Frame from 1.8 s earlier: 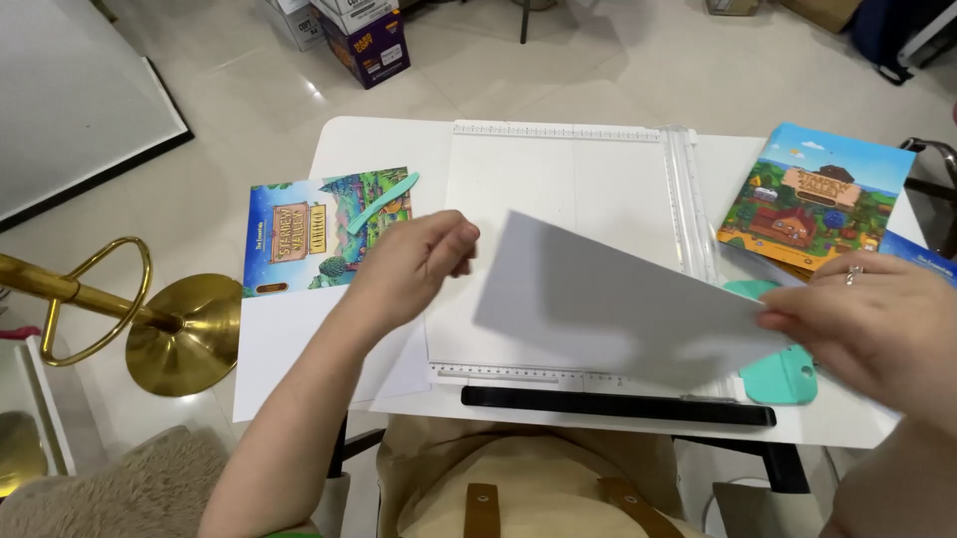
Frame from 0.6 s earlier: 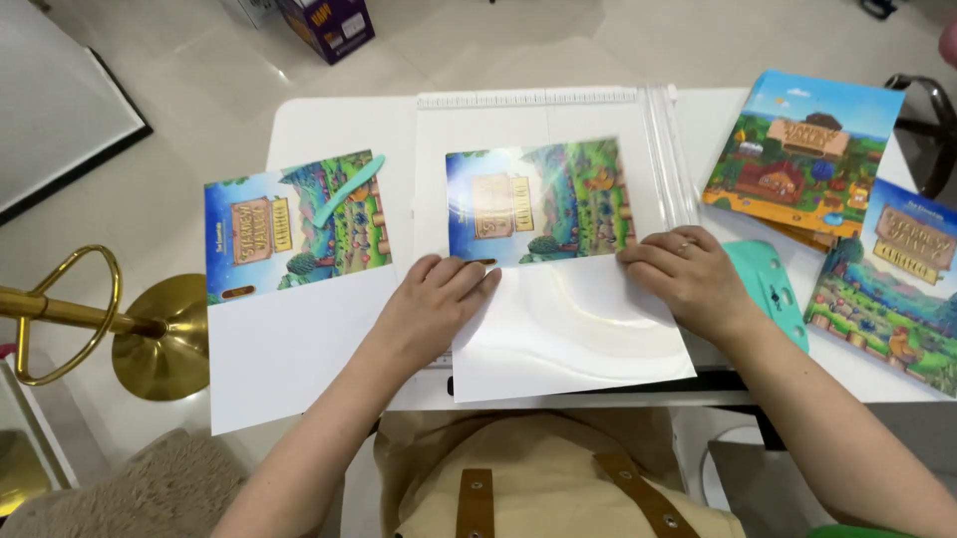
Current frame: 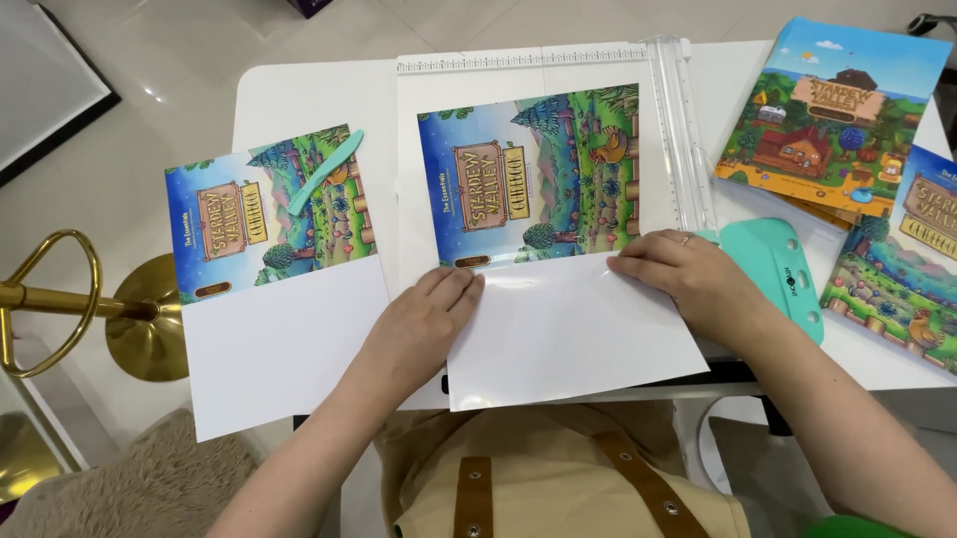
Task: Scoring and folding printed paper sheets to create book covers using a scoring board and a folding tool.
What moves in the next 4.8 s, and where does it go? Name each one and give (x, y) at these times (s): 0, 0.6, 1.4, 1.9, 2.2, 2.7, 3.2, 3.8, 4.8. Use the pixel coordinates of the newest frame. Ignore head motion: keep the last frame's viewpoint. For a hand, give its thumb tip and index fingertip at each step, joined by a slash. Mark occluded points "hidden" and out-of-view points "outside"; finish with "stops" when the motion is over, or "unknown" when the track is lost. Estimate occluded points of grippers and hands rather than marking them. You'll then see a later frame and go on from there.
printed guidebook cover sheet: (547, 257) (545, 206) (538, 177) (543, 192) (536, 212) (515, 243) (547, 258) (567, 265) (535, 289)
left hand: (457, 310)/(480, 286) (474, 269)/(443, 271) (475, 239)/(412, 166) (527, 241)/(551, 220) (553, 249)/(558, 248) (539, 281)/(547, 273) (488, 291)/(472, 293) (503, 290)/(516, 286) (425, 315)/(354, 339)
right hand: (639, 274)/(618, 269) (619, 245)/(634, 223) (632, 224)/(643, 180) (648, 200)/(693, 104) (618, 254)/(586, 234) (606, 268)/(594, 274) (628, 260)/(632, 284) (635, 290)/(637, 308) (638, 356)/(721, 378)

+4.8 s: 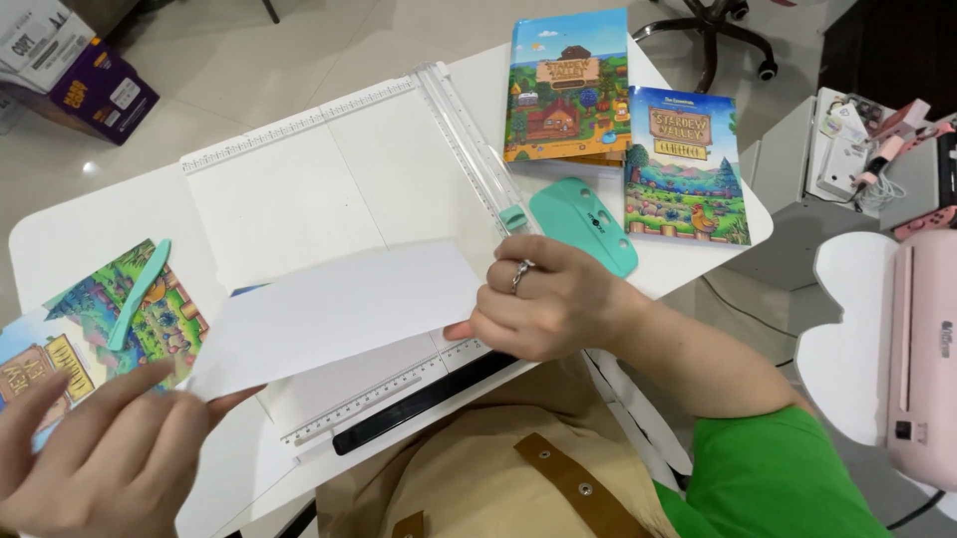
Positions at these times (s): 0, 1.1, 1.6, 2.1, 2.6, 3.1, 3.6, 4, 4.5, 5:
printed guidebook cover sheet: (336, 314) (412, 141) (346, 141) (354, 228) (407, 276) (405, 307) (390, 294) (398, 322) (401, 288) (544, 172)
left hand: (252, 382)/(182, 437) (206, 306)/(245, 355) (375, 296)/(320, 231) (334, 310)/(325, 265) (317, 287)/(327, 299) (303, 301)/(320, 297) (313, 299)/(320, 306) (292, 304)/(325, 297) (314, 292)/(323, 293) (402, 172)/(428, 173)
right hand: (441, 333)/(514, 320) (527, 146)/(523, 178) (460, 244)/(435, 246) (505, 219)/(491, 152) (475, 268)/(475, 233) (463, 309)/(470, 269) (448, 291)/(450, 270) (451, 326)/(465, 327) (436, 291)/(460, 258) (566, 205)/(580, 176)

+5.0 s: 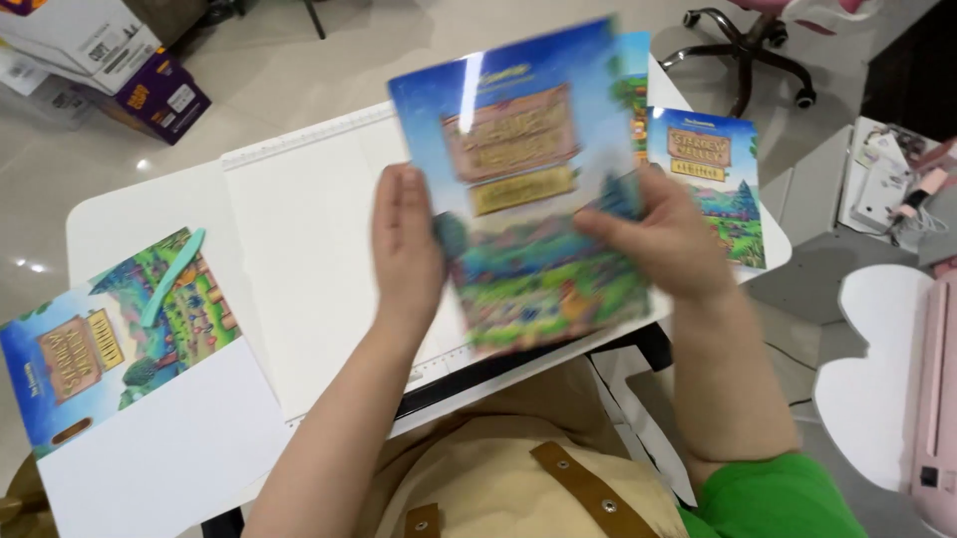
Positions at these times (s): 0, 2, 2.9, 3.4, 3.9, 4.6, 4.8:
printed guidebook cover sheet: (523, 187) (675, 214) stops
printed guidebook cover sheet: (142, 396) (142, 396) (113, 408) (209, 256) (388, 275) stops
teal scoring and folding tool: (172, 275) (172, 275) (186, 314) (416, 190) (500, 240) (461, 329) (453, 331)
left hand: (404, 182)/(429, 183) (179, 341)/(110, 330) outside (258, 347)/(238, 335) (374, 349)/(362, 317) (389, 347)/(381, 299) (391, 348)/(379, 296)
right hand: (554, 220)/(570, 193) (551, 237)/(537, 198) (205, 298)/(196, 293) (384, 246)/(368, 174) (492, 273)/(486, 225) (445, 333)/(432, 321) (436, 333)/(422, 317)

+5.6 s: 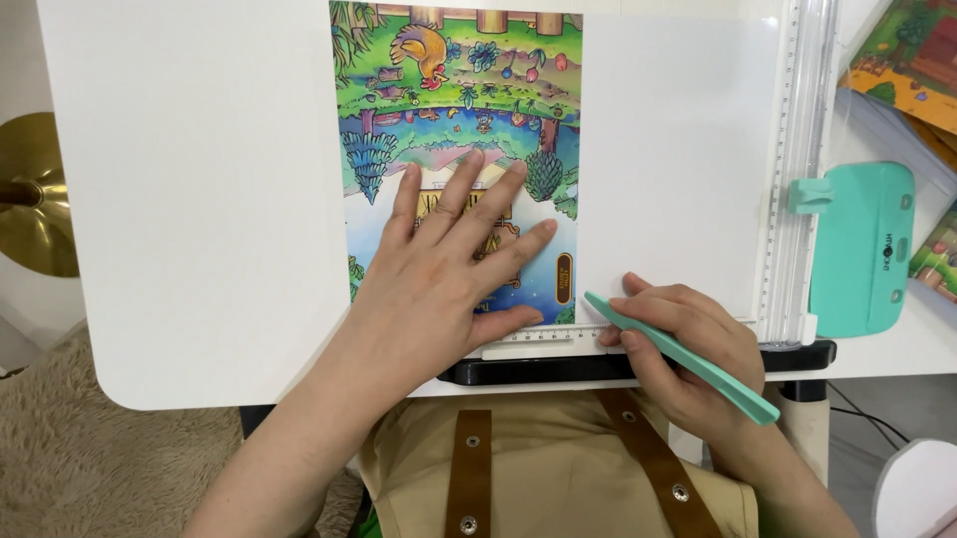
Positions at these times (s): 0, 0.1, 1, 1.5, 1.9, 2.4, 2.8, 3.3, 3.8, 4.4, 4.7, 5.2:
teal scoring and folding tool: (682, 357) (682, 357) (682, 355) (629, 380) (673, 363) (694, 356) (678, 359) (673, 364) (673, 359) (695, 346) (686, 347) (683, 348)
left hand: (543, 315)/(554, 221) (543, 313)/(555, 222) (543, 311)/(557, 225) (546, 303)/(564, 224) (541, 304)/(567, 239) (539, 305)/(562, 245) (544, 310)/(566, 243) (546, 311)/(568, 244) (547, 308)/(567, 225) stops
right hand: (627, 326)/(618, 307) (626, 327)/(617, 308) (631, 322)/(618, 305) (589, 343)/(584, 304) (623, 335)/(626, 306) (621, 326)/(616, 309) (606, 326)/(611, 330) (604, 327)/(614, 336) (605, 319)/(615, 327) (628, 308)/(633, 307) (618, 312)/(623, 311) (613, 319)/(620, 319)

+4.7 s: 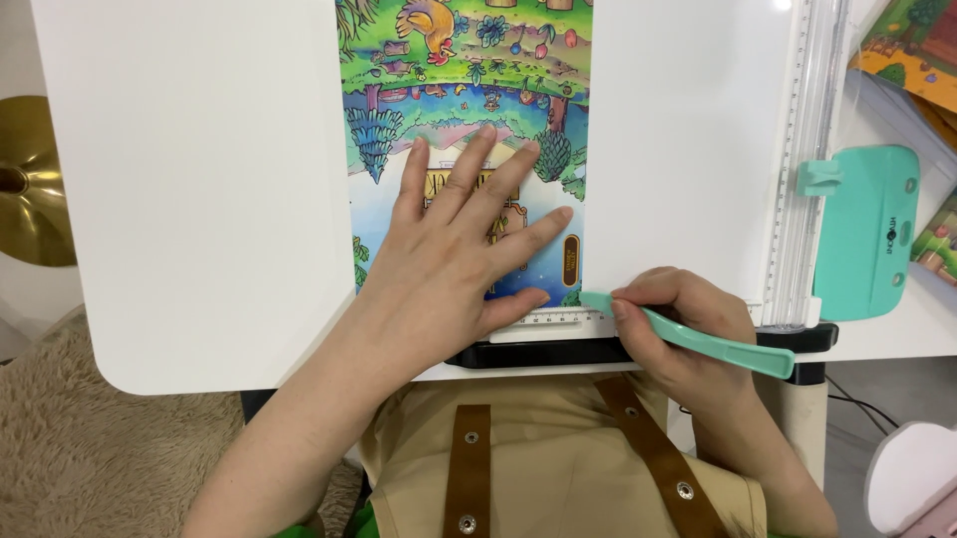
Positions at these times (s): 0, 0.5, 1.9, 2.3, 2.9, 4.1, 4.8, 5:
teal scoring and folding tool: (688, 336) (685, 337) (681, 306) (696, 330) (689, 336) (683, 316) (707, 314) (704, 336)
right hand: (619, 302)/(623, 300) (613, 308)/(620, 309) (613, 265)/(618, 270) (631, 288)/(637, 288) (614, 306)/(623, 313) (612, 272)/(619, 278) (635, 267)/(639, 269) (633, 291)/(638, 287)

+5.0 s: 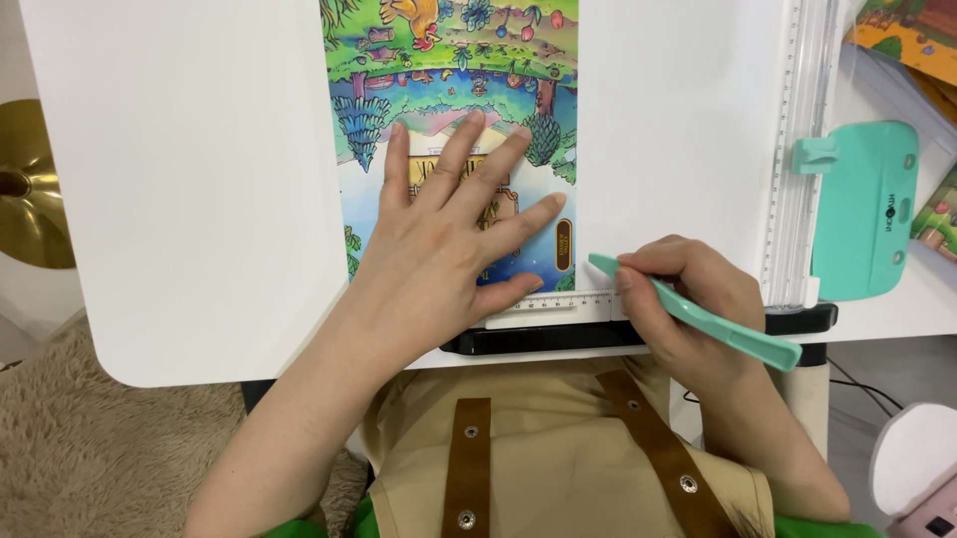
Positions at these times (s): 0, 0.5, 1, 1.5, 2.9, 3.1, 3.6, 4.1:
printed guidebook cover sheet: (577, 134) (578, 138) (569, 132) (575, 126) (581, 115) (578, 119) stops
teal scoring and folding tool: (694, 314) (681, 321) (690, 311) (692, 303) (903, 271) (844, 279) (735, 318) (678, 328)
left hand: (541, 281)/(559, 199) (540, 280)/(561, 198) (409, 302)/(441, 223) (447, 267)/(433, 238) (548, 284)/(586, 176) (547, 285)/(586, 178) (551, 282)/(588, 189) (550, 284)/(592, 189)
right hand: (622, 271)/(628, 268) (614, 283)/(617, 280) (625, 281)/(617, 275) (631, 274)/(617, 270) (871, 246)/(837, 198) (809, 254)/(775, 213) (688, 300)/(659, 257) (633, 301)/(601, 279)

